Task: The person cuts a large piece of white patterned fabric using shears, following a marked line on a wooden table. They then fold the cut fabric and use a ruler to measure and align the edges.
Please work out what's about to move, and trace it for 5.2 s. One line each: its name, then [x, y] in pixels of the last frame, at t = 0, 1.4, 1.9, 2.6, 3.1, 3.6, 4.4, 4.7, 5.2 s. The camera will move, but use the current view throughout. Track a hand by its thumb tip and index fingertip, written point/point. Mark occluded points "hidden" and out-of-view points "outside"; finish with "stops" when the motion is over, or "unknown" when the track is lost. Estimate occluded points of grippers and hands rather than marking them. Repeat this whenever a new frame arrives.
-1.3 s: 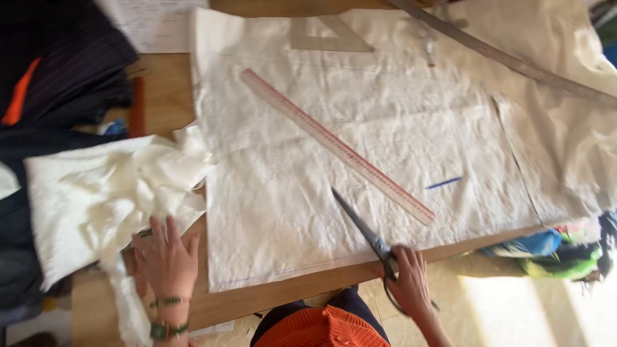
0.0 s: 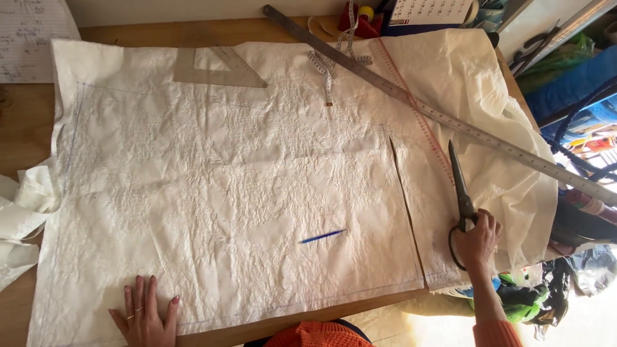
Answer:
black-handled tailor shears: [466, 207] hidden hidden [431, 184] stops
blue pen: [322, 236] outside outside hidden hidden hidden hidden hidden hidden
white patterned fabric panel with marked lines: [227, 202] [227, 202] [227, 202] [227, 202] [218, 205] [224, 178] [235, 162] [245, 164] [250, 164]
left hand: [176, 298]/[153, 279] outside outside [70, 301]/[42, 303] [51, 309]/[34, 329] [19, 214]/[20, 212] [74, 195]/[52, 193] [73, 188]/[72, 190] [72, 188]/[50, 192]

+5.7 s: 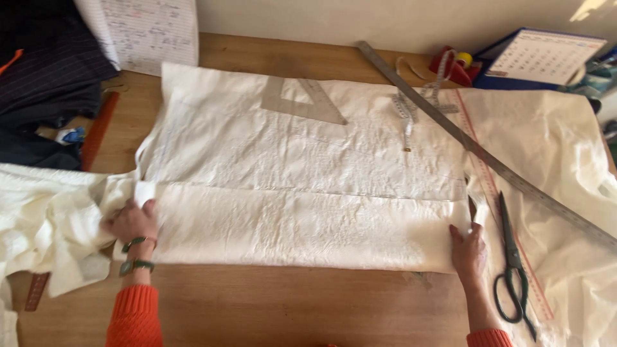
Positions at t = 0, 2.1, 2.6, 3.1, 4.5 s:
black-handled tailor shears: [512, 258] [512, 258] [512, 258] [534, 260] [495, 198]
white patterned fabric panel with marked lines: [304, 198] [257, 241] stops
left hand: [151, 197]/[136, 208] [318, 123]/[301, 107] [409, 163]/[399, 135] [428, 209]/[419, 182] [462, 237]/[451, 207]

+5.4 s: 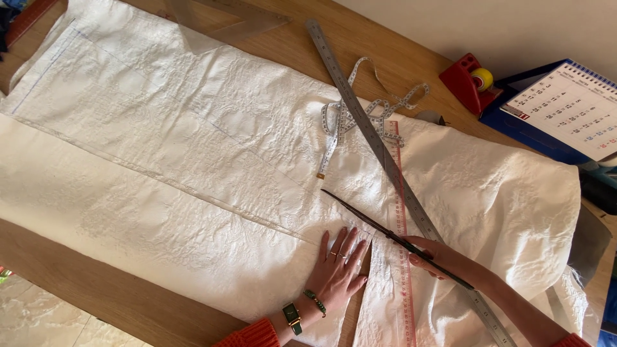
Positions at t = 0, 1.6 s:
black-handled tailor shears: [397, 239] [303, 180]
right hand: [408, 256]/[394, 242] [320, 195]/[331, 206]

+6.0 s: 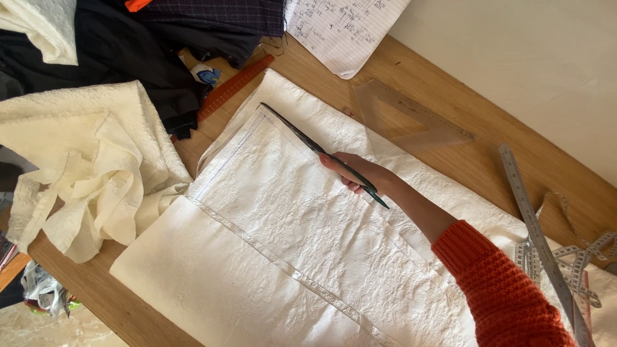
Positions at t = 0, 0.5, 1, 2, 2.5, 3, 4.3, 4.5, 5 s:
black-handled tailor shears: [325, 155] [326, 156] outside outside outside stops
white patterned fabric panel with marked lines: [284, 255] [284, 255] [284, 255] [284, 255] [358, 259] [359, 315] [339, 278] [324, 273] [206, 54]
right hand: [318, 157]/[325, 166] [315, 160]/[324, 165] outside outside unknown

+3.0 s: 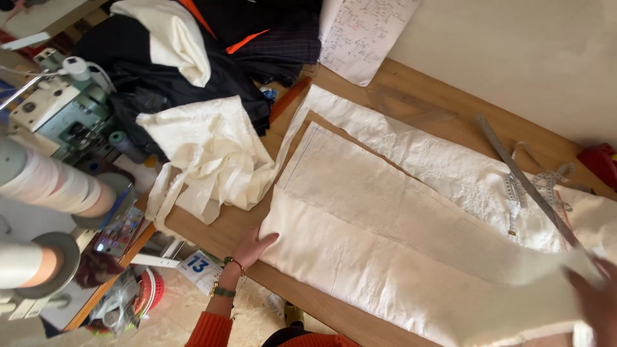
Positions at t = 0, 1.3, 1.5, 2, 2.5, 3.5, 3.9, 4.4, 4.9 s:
white patterned fabric panel with marked lines: [405, 246] [378, 225] [366, 218] [268, 61] [179, 42] hidden hidden hidden hidden
large white fabric length: [530, 207] [530, 207] [530, 207] [530, 207] [530, 207] [530, 207] outside outside [458, 237]
left hand: [280, 235]/[276, 227] [338, 230]/[330, 211] [342, 223]/[354, 233] [245, 70]/[235, 56] [173, 51]/[166, 40] [431, 302]/[438, 276] [576, 334]/[565, 306] [478, 238]/[476, 238] [342, 183]/[337, 182]
right hand: [544, 253]/[564, 231] [409, 264]/[415, 260] [355, 262]/[353, 244] [358, 266]/[356, 246] [361, 287]/[368, 268] outside outside outside outside

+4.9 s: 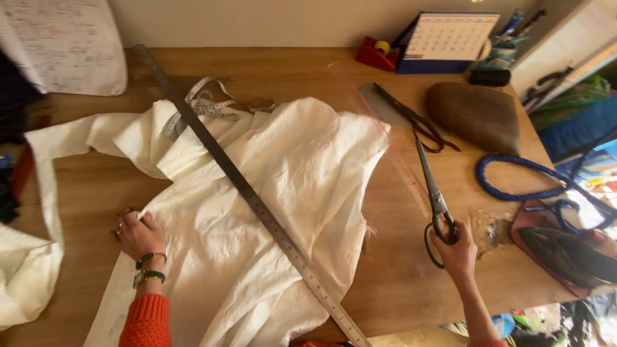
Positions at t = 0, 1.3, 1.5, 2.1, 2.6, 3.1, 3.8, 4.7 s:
black-handled tailor shears: [438, 203] [387, 116] stops
large white fabric length: [255, 207] [231, 203] [232, 205] [262, 190] [262, 190] [303, 168] [279, 172] [283, 160]
long curved metal ruler: [253, 200] [253, 200] [258, 206] [296, 182] [366, 93] [328, 93] stops
white tape measure: [201, 106] [201, 106] [201, 106] [201, 106] [201, 106] [201, 106] [201, 106] [338, 34]
left hand: [147, 211]/[140, 214] [133, 220]/[126, 219] [133, 219]/[125, 215] [220, 221]/[193, 204] [228, 211]/[201, 194] [307, 210]/[283, 188] [164, 184]/[148, 166] [92, 168]/[69, 158]
right hand: [433, 233]/[447, 229] [338, 271]/[336, 249] [338, 295]/[340, 267] [389, 239]/[386, 214] [457, 119]/[453, 101] [370, 167]/[371, 151] [398, 165]/[398, 164] [398, 19]/[402, 9]

